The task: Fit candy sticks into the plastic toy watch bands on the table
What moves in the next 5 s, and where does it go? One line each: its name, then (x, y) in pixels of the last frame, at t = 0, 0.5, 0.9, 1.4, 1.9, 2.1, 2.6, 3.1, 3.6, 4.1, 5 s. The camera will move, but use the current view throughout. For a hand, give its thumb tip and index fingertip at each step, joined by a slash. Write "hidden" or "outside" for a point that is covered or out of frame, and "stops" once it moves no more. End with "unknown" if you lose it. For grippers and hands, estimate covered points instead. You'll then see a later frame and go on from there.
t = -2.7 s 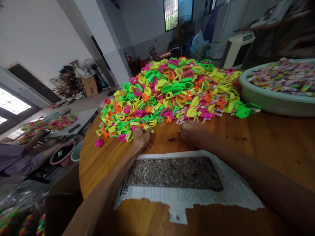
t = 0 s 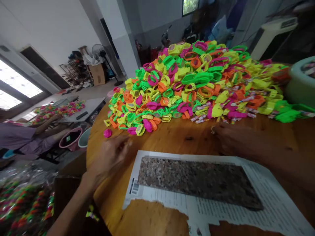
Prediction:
orange toy watch band: (156, 121) (156, 122) (156, 122) (167, 140) (177, 154) (176, 156) (179, 159) (179, 158) hidden hidden hidden
wrapped candy stick: hidden hidden hidden hidden hidden hidden hidden hidden hidden (206, 126) (216, 136)
left hand: (130, 142)/(131, 140) (157, 126)/(150, 132) (156, 128)/(155, 134) (161, 137)/(160, 137) (176, 159)/(176, 157) (178, 163)/(176, 161) (180, 165)/(178, 161) (179, 161)/(182, 161) unknown

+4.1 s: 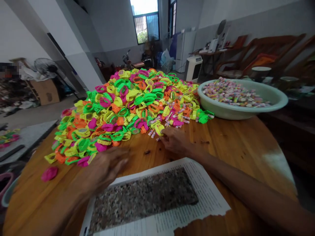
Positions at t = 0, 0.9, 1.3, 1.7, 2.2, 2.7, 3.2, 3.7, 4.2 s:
yellow toy watch band: hidden (137, 155) (141, 156) (139, 173) (134, 183) stops
wrapped candy stick: (158, 138) (167, 146) (162, 161) (153, 184) (155, 187) (151, 180) (167, 187) (154, 190) (144, 187)
left hand: (127, 159)/(130, 154) (139, 159)/(140, 149) (145, 161)/(146, 152) (142, 176)/(141, 164) (135, 188)/(140, 177) (136, 189)/(140, 176) (136, 188)/(139, 175) (136, 189)/(139, 175) (135, 190)/(140, 178)
right hand: (161, 137)/(164, 139) (174, 148)/(173, 150) unknown

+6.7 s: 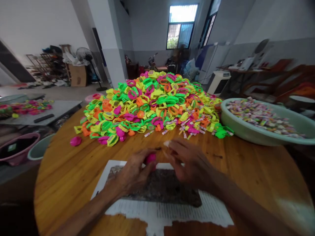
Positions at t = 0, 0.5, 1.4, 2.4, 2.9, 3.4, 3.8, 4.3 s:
pink toy watch band: (151, 158) (142, 170) (143, 171) (144, 167) hidden hidden hidden hidden
wrapped candy stick: (149, 133) (148, 135) (155, 177) (148, 169) hidden hidden hidden hidden
wrapped candy stick: hidden hidden hidden hidden (191, 136) (181, 139) (192, 143) (191, 142)
left hand: (156, 160)/(159, 154) (145, 174)/(150, 166) (146, 174)/(151, 166) (143, 172)/(148, 162) unknown

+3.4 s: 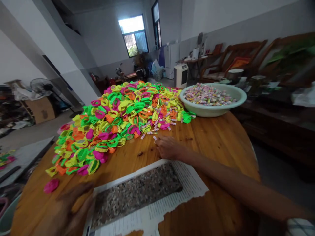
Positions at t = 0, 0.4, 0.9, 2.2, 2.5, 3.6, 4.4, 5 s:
pink toy watch band: hidden hidden (153, 126) (134, 167) (138, 169) (131, 181) (133, 179) (132, 177)
wrapped candy stick: (155, 138) (165, 138) (164, 138) (149, 178) (149, 175) (143, 180) (141, 181) (143, 178)
right hand: (160, 149)/(158, 147) (171, 146)/(167, 142) (173, 148)/(165, 140) (157, 184)/(154, 185) (154, 179)/(154, 180) (150, 185)/(149, 189) (151, 187)/(147, 191) (152, 188)/(149, 190)

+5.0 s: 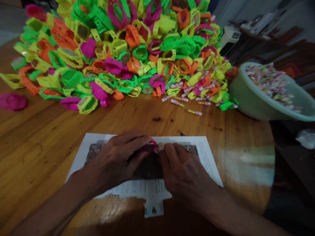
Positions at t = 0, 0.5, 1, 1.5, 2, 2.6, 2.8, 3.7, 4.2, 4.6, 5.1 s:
green toy watch band: hidden hidden hidden hidden (177, 77) (118, 102) (122, 114) (145, 141) (142, 148) stops
wrapped candy stick: (194, 112) (192, 110) hidden hidden hidden hidden hidden (162, 149) (159, 152) (158, 153) (156, 152)
right hand: (168, 165)/(161, 165) (195, 120)/(193, 121) (191, 115)/(191, 118) (192, 113)/(190, 116) (190, 114)/(188, 117) (188, 118)/(188, 118) (192, 118)/(191, 119) (169, 160)/(166, 158) (168, 160)/(165, 161) (165, 164)/(162, 167) (165, 166)/(162, 170)

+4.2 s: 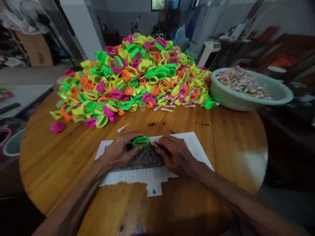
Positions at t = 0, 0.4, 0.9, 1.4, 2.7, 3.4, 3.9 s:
yellow toy watch band: hidden hidden hidden hidden (100, 120) (116, 129) (143, 141)
wrapped candy stick: (167, 109) (167, 109) (167, 109) (167, 109) (166, 109) (155, 127) (151, 144)
left hand: (142, 144)/(146, 137) (142, 145)/(146, 137) (142, 145)/(146, 138) (142, 144)/(146, 138) (88, 135)/(85, 128) (110, 128)/(112, 130) (142, 140)/(146, 138)
right hand: (159, 146)/(158, 149) (156, 149)/(156, 152) (157, 151)/(156, 155) (157, 151)/(154, 154) (170, 114)/(172, 117) (164, 131)/(161, 134) (158, 150)/(156, 152)

